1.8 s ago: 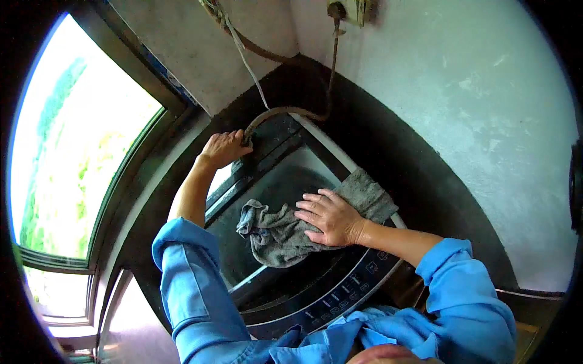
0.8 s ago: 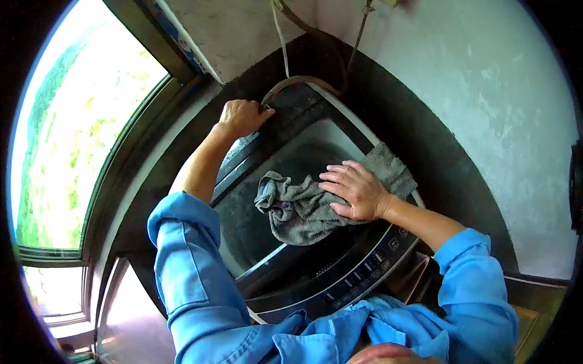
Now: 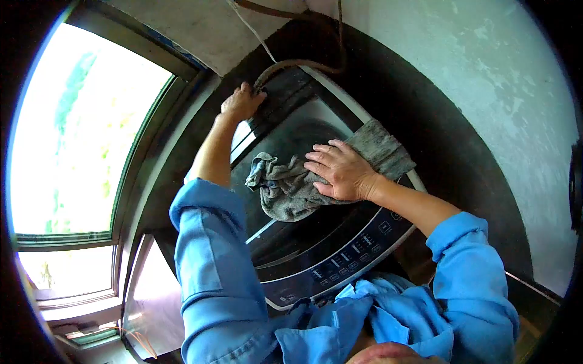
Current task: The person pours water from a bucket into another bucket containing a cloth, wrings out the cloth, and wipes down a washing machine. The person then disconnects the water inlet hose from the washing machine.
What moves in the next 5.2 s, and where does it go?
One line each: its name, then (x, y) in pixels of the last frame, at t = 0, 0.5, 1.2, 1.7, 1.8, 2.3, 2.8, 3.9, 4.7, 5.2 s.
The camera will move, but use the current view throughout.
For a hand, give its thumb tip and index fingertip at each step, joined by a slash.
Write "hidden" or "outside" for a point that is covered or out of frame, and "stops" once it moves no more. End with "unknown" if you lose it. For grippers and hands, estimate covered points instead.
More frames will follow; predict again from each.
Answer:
left hand: (265, 95)/(251, 90) (262, 102)/(248, 93) (263, 103)/(247, 95) (265, 95)/(246, 104) (265, 95)/(245, 105) (264, 88)/(247, 102) (263, 102)/(250, 97) (266, 95)/(246, 103) (266, 92)/(249, 89) (259, 101)/(246, 93)

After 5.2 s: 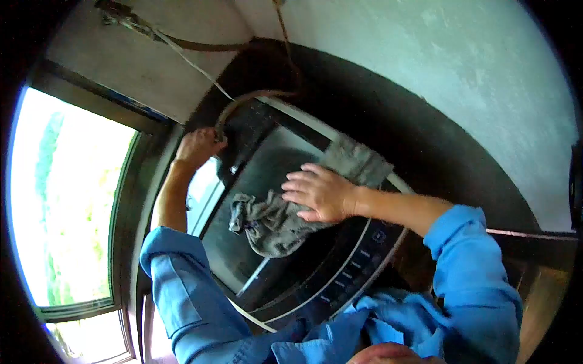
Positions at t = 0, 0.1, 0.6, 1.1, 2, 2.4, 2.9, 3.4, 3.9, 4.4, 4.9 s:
brown water inlet hose: (257, 94) (259, 94) (252, 96) (254, 94) (231, 104) (229, 110) stops
left hand: (224, 143)/(209, 137) (225, 142)/(211, 135) (228, 138)/(211, 140) (228, 135)/(212, 143) (222, 140)/(209, 144) (163, 80)/(161, 71) unknown
right hand: (300, 214)/(286, 194) (301, 214)/(287, 195) (355, 160)/(352, 143) (294, 141)/(290, 121) (219, 126)/(219, 126) (222, 125)/(220, 124) unknown

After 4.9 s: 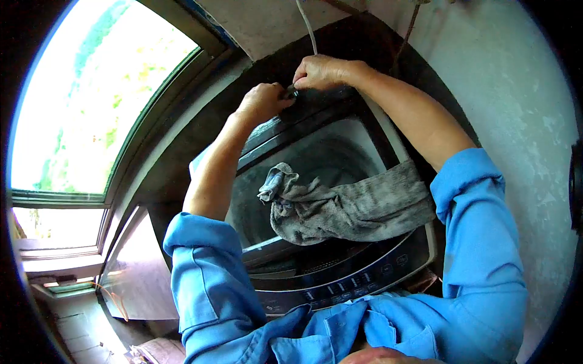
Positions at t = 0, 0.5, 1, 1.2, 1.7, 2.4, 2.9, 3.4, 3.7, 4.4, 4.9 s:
brown water inlet hose: (312, 76) (309, 77) (309, 83) (308, 82) (308, 78) (306, 75) (303, 71) (312, 112) (328, 197) (226, 285) (224, 267)
left hand: (295, 102)/(282, 98) (292, 102)/(293, 87) (288, 107)/(290, 90) (293, 107)/(282, 96) (295, 98)/(289, 82) (293, 103)/(288, 95) (291, 91)/(276, 96) (286, 137)/(277, 125) (300, 212)/(298, 194) (212, 291)/(213, 258) (224, 281)/(230, 261)
right hand: (297, 86)/(298, 85) (296, 87)/(295, 86) (295, 89)/(300, 89) (294, 89)/(296, 90) (297, 89)/(301, 88) (293, 82)/(299, 83) (290, 78)/(301, 78) (298, 124)/(301, 119) (314, 211)/(313, 196) (229, 283)/(233, 271) (220, 275)/(232, 262)

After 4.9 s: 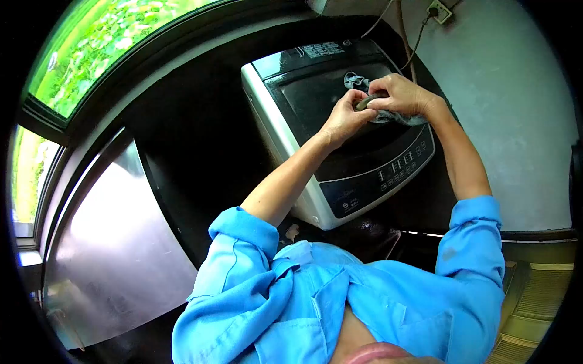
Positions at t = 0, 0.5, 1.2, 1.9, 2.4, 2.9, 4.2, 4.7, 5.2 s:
brown water inlet hose: (378, 97) (373, 82) (377, 69) (377, 60) (370, 52) (364, 44) hidden hidden (392, 50)
left hand: (376, 112)/(369, 101) (368, 96)/(364, 88) (363, 74)/(354, 66) (355, 63)/(369, 65) (343, 52)/(358, 58) (352, 51)/(346, 43) unknown
right hand: (371, 107)/(376, 99) (368, 87)/(368, 82) (370, 74)/(371, 70) (368, 67)/(370, 65) (362, 57)/(364, 60) (356, 45)/(359, 51) unknown

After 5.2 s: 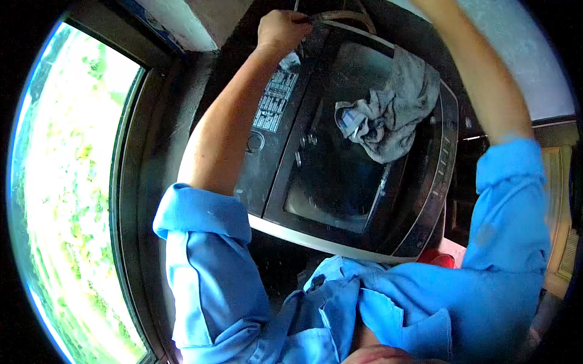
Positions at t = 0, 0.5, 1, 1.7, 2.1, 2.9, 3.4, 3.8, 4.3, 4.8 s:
gray cloth: (394, 109) (392, 98) (330, 77) (348, 37) (389, 70) (356, 48) (345, 34) (332, 55) (354, 38) (340, 63)
brown water inlet hose: (348, 15) (392, 29) (378, 6) (386, 9) (379, 0) outside (376, 19) (375, 12) (385, 25) (377, 20)
left hand: (309, 28)/(302, 17) (327, 1)/outside outside outside outside outside outside outside (325, 1)/outside (310, 4)/outside
right hand: outside (351, 134)/(352, 117) (320, 27)/(316, 21) (315, 20)/(316, 20) (367, 62)/(362, 51) (355, 39)/(352, 34) (287, 23)/(287, 14) (304, 91)/(302, 89) (313, 16)/(316, 9) (284, 117)/(292, 111)

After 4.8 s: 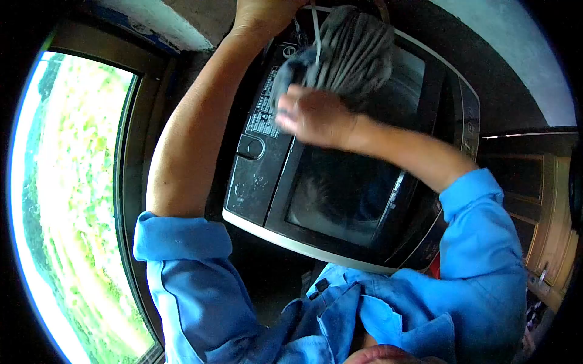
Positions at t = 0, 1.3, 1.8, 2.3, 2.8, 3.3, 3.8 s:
gray cloth: (342, 59) hidden (303, 127) (329, 91) (350, 102) (421, 90) (418, 88)
brown water inlet hose: (382, 9) hidden hidden hidden (404, 26) hidden hidden

